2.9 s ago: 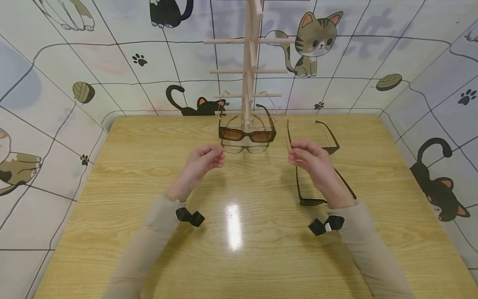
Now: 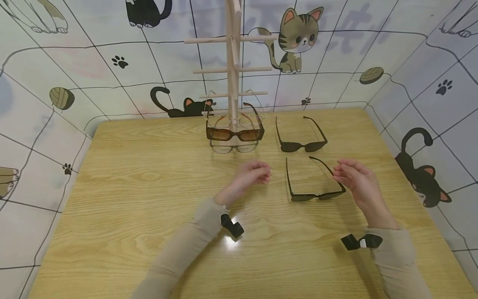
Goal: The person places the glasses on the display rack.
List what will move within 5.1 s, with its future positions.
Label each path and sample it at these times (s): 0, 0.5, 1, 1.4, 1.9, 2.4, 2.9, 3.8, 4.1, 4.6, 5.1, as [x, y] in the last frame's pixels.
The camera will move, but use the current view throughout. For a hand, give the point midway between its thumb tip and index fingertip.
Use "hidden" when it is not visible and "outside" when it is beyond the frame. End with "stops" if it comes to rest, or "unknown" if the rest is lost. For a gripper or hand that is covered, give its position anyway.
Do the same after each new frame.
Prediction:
black sunglasses: [317, 196] [317, 196] [317, 196] [318, 197] [317, 196] [312, 193] [310, 188] [300, 175] [292, 171] [279, 163] [261, 147]
left hand: [273, 170] [284, 178] [291, 183] [294, 184] [294, 181] [287, 177] [283, 172] [269, 160] [263, 156] [246, 148] [222, 129]
right hand: [342, 163] [345, 167] [344, 175] [343, 177] [341, 178] [339, 175] [339, 170] [331, 153] [328, 147] [317, 134] [300, 113]

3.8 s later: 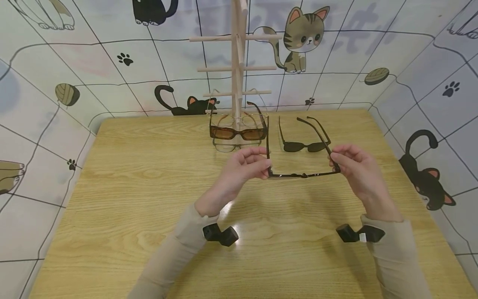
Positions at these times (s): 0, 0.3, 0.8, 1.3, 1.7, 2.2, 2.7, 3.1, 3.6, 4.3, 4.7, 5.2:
black sunglasses: [303, 175] [296, 172] [284, 162] [266, 146] [252, 116] [243, 94] stops
left hand: [273, 159] [266, 156] [249, 148] [226, 128] [209, 96] [204, 75] [202, 74] [202, 76] [200, 78] [201, 98] [211, 119] [234, 137]
right hand: [335, 154] [332, 147] [322, 134] [305, 113] [291, 86] [277, 67] [273, 67] [272, 70] [274, 72] [289, 94] [296, 106] [309, 120]

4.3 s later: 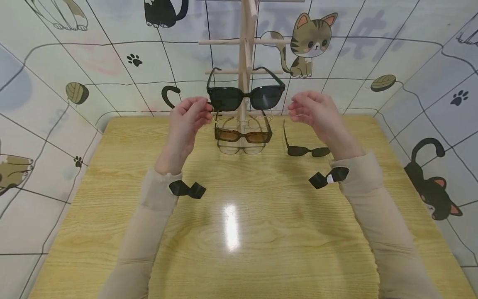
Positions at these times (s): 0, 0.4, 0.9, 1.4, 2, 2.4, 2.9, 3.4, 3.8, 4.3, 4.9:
black sunglasses: [310, 151] [310, 151] [310, 151] [310, 151] [310, 151] [310, 151] [310, 151] [312, 151] [313, 154] [317, 159] [324, 160]
left hand: [209, 100] [217, 120] [240, 139] [263, 154] [283, 164] [289, 164] [291, 154] [292, 147] [293, 149] [296, 150] [299, 151]
right hand: [295, 98] [302, 110] [315, 124] [326, 135] [339, 143] [345, 145] [341, 145] [340, 144] [339, 146] [343, 149] [350, 152]

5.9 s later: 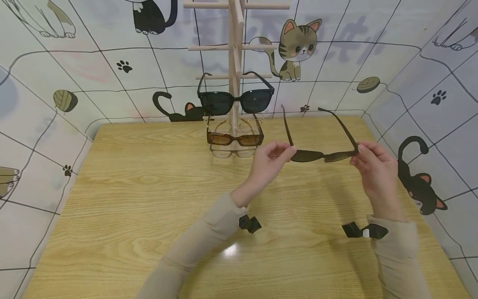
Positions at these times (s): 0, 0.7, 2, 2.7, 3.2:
black sunglasses: [324, 156] [334, 150] [256, 92] [238, 67] [236, 67]
left hand: [298, 149] [298, 144] [206, 85] [195, 59] [197, 58]
right hand: [362, 145] [382, 136] [315, 70] [289, 48] [284, 49]

